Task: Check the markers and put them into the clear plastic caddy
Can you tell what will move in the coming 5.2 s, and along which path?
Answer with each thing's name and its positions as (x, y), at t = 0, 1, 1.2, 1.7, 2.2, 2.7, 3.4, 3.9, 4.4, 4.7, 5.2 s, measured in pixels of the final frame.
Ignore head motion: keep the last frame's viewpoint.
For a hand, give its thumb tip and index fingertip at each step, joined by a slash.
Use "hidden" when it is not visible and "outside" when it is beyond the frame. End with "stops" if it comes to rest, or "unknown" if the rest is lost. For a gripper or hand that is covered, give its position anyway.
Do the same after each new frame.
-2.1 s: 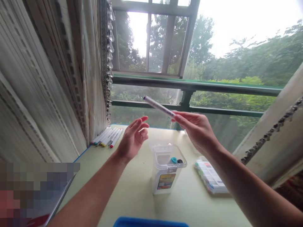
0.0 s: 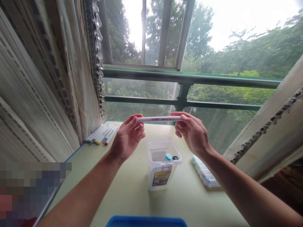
white marker with purple ends: (160, 119) (168, 127) (167, 127) (168, 128) (167, 129) (167, 129) (167, 129) (167, 129) (167, 128) stops
left hand: (139, 117)/(141, 116) (143, 121)/(144, 121) (142, 122)/(143, 120) (143, 123)/(145, 124) (143, 123)/(144, 125) (143, 122)/(144, 124) (143, 122)/(143, 124) (143, 122)/(144, 124) (143, 121)/(146, 124) stops
right hand: (180, 115)/(173, 117) (193, 131)/(186, 123) (193, 132)/(187, 124) (194, 131)/(185, 126) (194, 132)/(184, 127) (193, 132)/(184, 128) (193, 132)/(184, 128) (192, 133)/(185, 129) (190, 134)/(186, 127) (187, 132)/(181, 129) (187, 133)/(183, 128)

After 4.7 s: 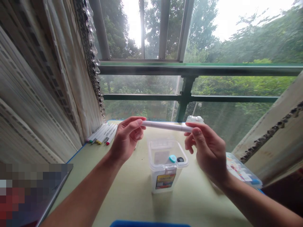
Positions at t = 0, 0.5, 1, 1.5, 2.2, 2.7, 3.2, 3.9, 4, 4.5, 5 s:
white marker with purple ends: (168, 126) (167, 125) (168, 125) (167, 125) (166, 125) (169, 124) (154, 120) (157, 120) (156, 122) (153, 126) (168, 132)
left hand: (143, 121)/(146, 120) (143, 119)/(147, 119) (143, 121)/(146, 119) (143, 119)/(147, 118) (142, 120)/(146, 117) (145, 119)/(146, 119) (138, 120)/(140, 118) (151, 124)/(148, 121) (156, 130)/(152, 127) (156, 132)/(154, 127) (160, 136)/(164, 131)
right hand: (193, 128)/(186, 126) (193, 130)/(188, 125) (191, 129)/(187, 125) (189, 131)/(187, 125) (186, 131)/(187, 124) (188, 130)/(192, 125) (191, 137)/(192, 125) (183, 129)/(185, 117) (179, 132)/(182, 118) (178, 136)/(177, 124) (176, 138)/(172, 131)

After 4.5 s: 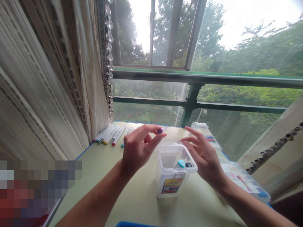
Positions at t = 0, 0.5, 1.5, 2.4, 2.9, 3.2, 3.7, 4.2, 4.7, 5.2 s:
white marker with purple ends: (161, 130) (175, 137) (186, 113) (179, 140) (174, 152) (173, 156) (174, 155) (173, 159) (175, 164) (175, 167)
left hand: (164, 136)/(163, 132) (169, 141)/(174, 136) (158, 137)/(163, 141) (161, 137)/(164, 145) stops
right hand: (184, 141)/(184, 129) (183, 143)/(178, 136) (174, 122)/(179, 120) (176, 146)/(174, 150) (174, 158)/(173, 154) (173, 165)/(173, 154) (177, 160)/(175, 156) (177, 161)/(173, 161) (179, 164)/(175, 165) (180, 163)/(179, 167)

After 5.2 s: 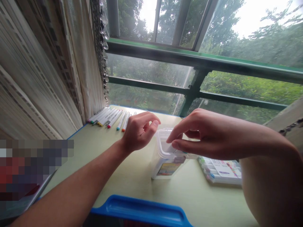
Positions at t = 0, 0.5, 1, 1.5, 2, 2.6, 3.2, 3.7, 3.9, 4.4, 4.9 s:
white marker with purple ends: (169, 151) (173, 151) (173, 151) (175, 148) stops
left hand: (157, 122)/(159, 128) (158, 121)/(159, 128) (158, 121)/(160, 128) (158, 121)/(160, 129) (158, 121)/(159, 128) (158, 122)/(159, 129) (158, 121)/(159, 128) (146, 114)/(147, 116) (148, 118)/(146, 123) (137, 118)/(139, 118) (137, 126)/(136, 126)
right hand: (175, 146)/(173, 151) (182, 143)/(178, 149) (180, 138)/(185, 146) (183, 137)/(181, 146) (183, 135)/(186, 146) (181, 130)/(186, 141) (171, 122)/(182, 129) (190, 117)/(183, 122) (177, 132)/(177, 135) (174, 150)/(171, 153) (174, 152)/(171, 155)

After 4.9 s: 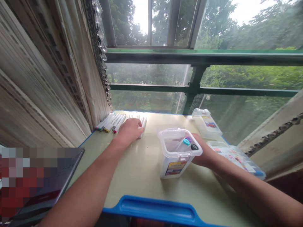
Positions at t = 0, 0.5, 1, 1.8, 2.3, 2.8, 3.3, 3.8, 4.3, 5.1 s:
white marker with dark green ends: (143, 126) (148, 127) (151, 122) (167, 105) (162, 104) (165, 103) stops
left hand: (141, 129)/(140, 129) (147, 133)/(143, 135) (145, 123)/(145, 124) (152, 113)/(154, 109) (154, 113)/(153, 110) (156, 115)/(157, 111) (150, 113)/(151, 109) (150, 112)/(151, 108) (150, 113)/(154, 110) (151, 112)/(152, 113)
right hand: (179, 150)/(177, 154) (174, 152)/(171, 153) (176, 152)/(175, 155) (191, 115)/(187, 113) (176, 91)/(175, 101) (175, 86)/(174, 96) (173, 111)/(172, 114) (171, 110)/(169, 110) (172, 111)/(171, 110) (173, 105)/(172, 105)

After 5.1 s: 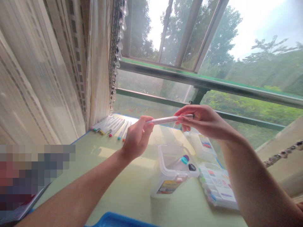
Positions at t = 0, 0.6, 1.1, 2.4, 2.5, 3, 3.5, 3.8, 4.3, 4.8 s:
left hand: (153, 124)/(153, 124) (151, 124)/(153, 124) (152, 124)/(153, 131) (155, 125)/(154, 133) (154, 124)/(153, 135) (157, 125)/(153, 135) (156, 127)/(153, 138) (157, 127)/(155, 133) (159, 129)/(157, 131) (157, 127)/(156, 132)
right hand: (176, 121)/(174, 120) (175, 127)/(173, 120) (175, 125)/(174, 120) (177, 116)/(175, 113) (178, 119)/(175, 110) (178, 116)/(181, 119) (184, 105)/(185, 118) (184, 104)/(185, 117) (177, 114)/(179, 120) (173, 116)/(179, 125)

